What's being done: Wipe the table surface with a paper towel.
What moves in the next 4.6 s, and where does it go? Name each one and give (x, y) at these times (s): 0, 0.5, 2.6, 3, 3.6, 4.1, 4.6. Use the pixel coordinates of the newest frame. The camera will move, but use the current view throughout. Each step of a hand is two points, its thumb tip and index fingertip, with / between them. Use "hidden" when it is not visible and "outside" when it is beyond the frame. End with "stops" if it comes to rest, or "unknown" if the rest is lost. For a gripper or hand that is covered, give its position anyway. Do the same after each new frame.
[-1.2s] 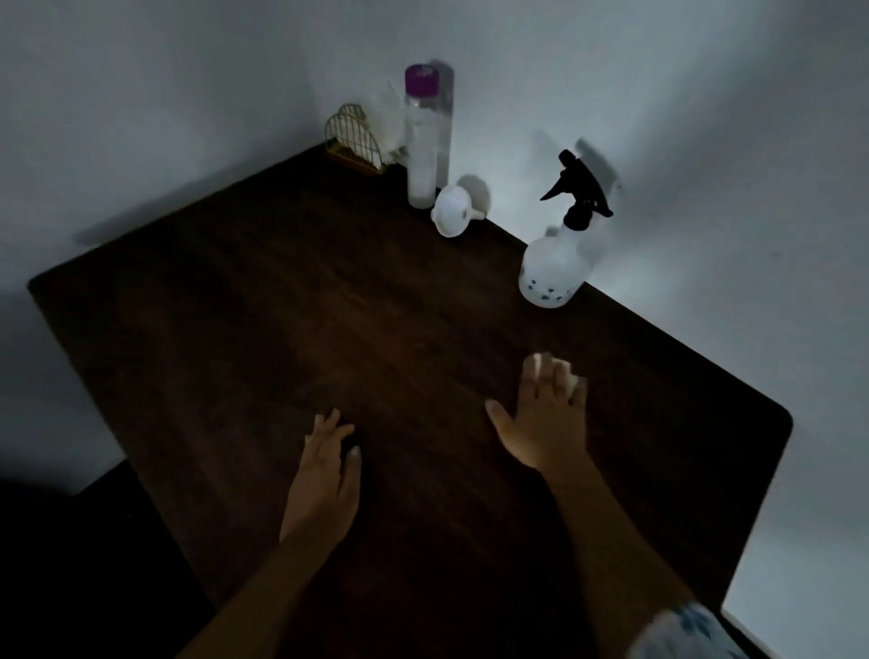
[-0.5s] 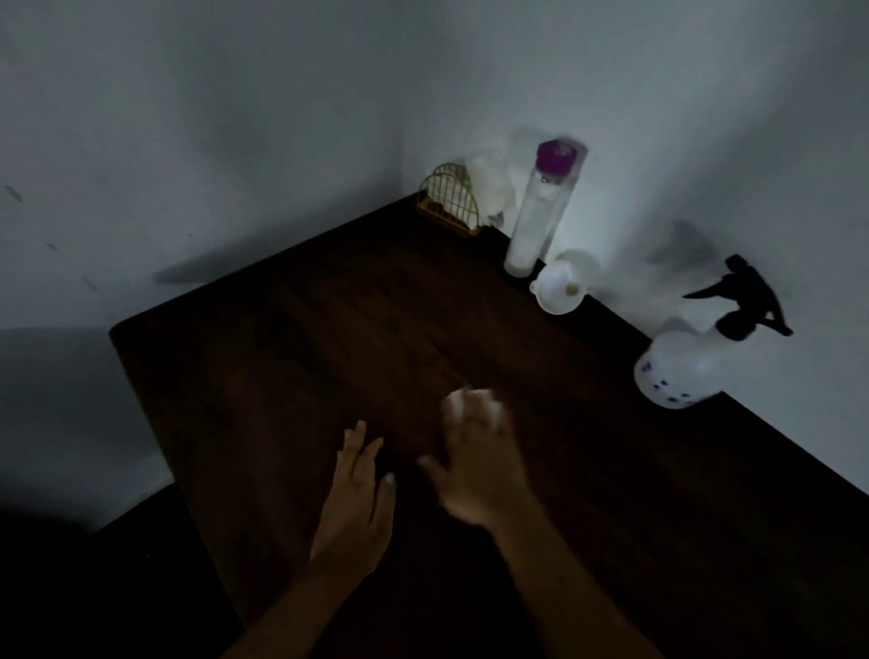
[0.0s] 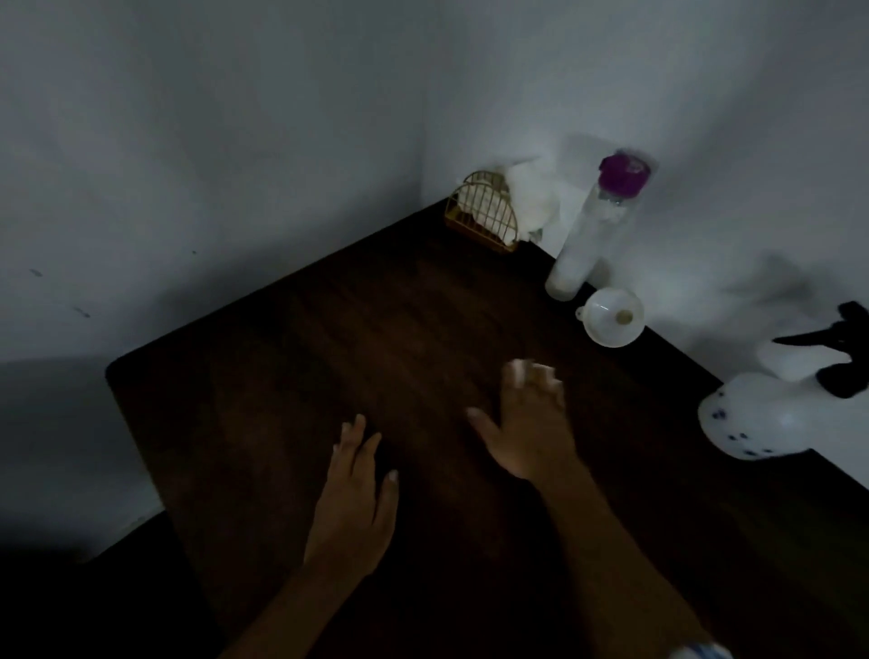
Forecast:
white paper towel: (534, 379) (505, 348) outside outside hidden outside outside
left hand: (398, 471)/(380, 426) (326, 414)/(318, 382) outside outside outside outside outside
right hand: (467, 405)/(510, 360) (452, 371)/(488, 328) unknown

